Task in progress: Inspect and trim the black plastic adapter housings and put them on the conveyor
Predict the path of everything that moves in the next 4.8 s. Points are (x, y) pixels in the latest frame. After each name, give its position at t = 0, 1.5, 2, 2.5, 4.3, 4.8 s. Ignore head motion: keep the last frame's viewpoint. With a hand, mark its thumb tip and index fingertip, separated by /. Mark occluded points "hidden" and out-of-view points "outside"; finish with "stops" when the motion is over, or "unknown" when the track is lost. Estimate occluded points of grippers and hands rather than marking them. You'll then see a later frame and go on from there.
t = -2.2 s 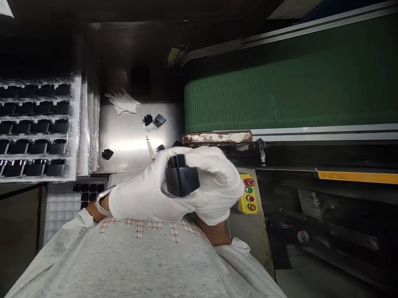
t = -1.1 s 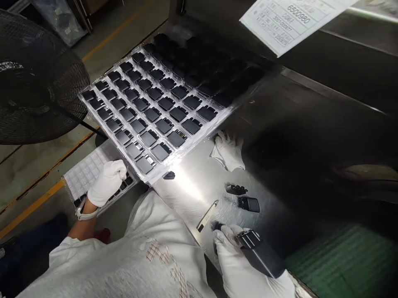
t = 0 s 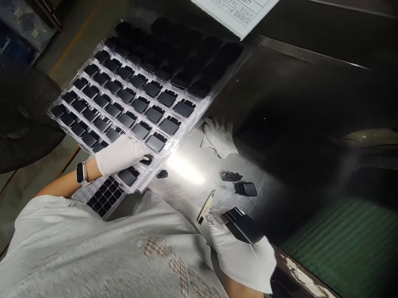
black plastic adapter housing: (243, 226) hidden hidden outside hidden hidden
black plastic adapter housing: (145, 160) outside hidden (239, 270) outside (212, 247)
left hand: (143, 152)/(147, 153) (254, 281)/(294, 232) unknown

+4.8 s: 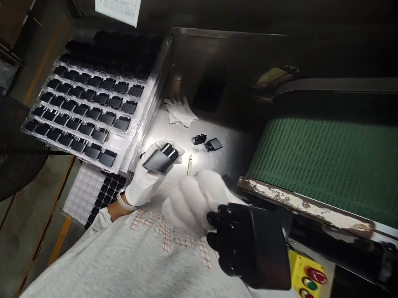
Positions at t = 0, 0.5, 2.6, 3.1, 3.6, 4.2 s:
black plastic adapter housing: hidden (253, 202) (223, 177) (243, 187) (220, 197) (223, 218)
black plastic adapter housing: (160, 159) (157, 151) hidden (115, 143) stops
left hand: (173, 168)/(177, 148) (158, 146)/(178, 145) unknown

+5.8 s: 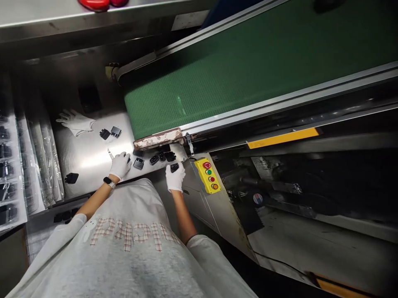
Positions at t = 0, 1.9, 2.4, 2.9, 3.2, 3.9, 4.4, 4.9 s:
black plastic adapter housing: (174, 167) (118, 178) (116, 183) (120, 191) (123, 192) (128, 193) (116, 174) (101, 171)
left hand: (131, 162)/(130, 156) (113, 166)/(123, 173) (111, 170)/(123, 184) unknown
right hand: (168, 166)/(177, 162) (175, 149)/(180, 146) (149, 159)/(154, 168) (121, 179)/(110, 180) (128, 178)/(116, 176) (122, 172)/(129, 176) (124, 171)/(117, 168) (107, 178)/(97, 165)

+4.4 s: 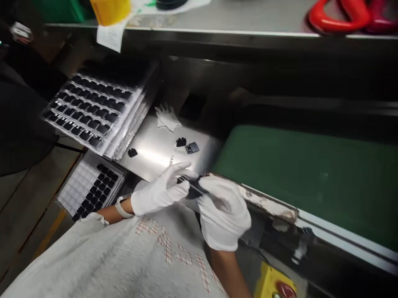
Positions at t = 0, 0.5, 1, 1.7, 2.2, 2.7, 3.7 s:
black plastic adapter housing: (193, 187) (181, 173) (180, 174) (180, 173) (179, 171) (182, 172) (186, 180)
left hand: (192, 187)/(194, 165) (178, 160)/(183, 165) (169, 160)/(179, 154) (175, 165)/(180, 159) (173, 167)/(181, 156) (167, 162)/(181, 155) (177, 164)/(191, 162)
right hand: (199, 191)/(200, 185) (178, 181)/(184, 166) (172, 186)/(184, 161) (177, 184)/(184, 164) unknown

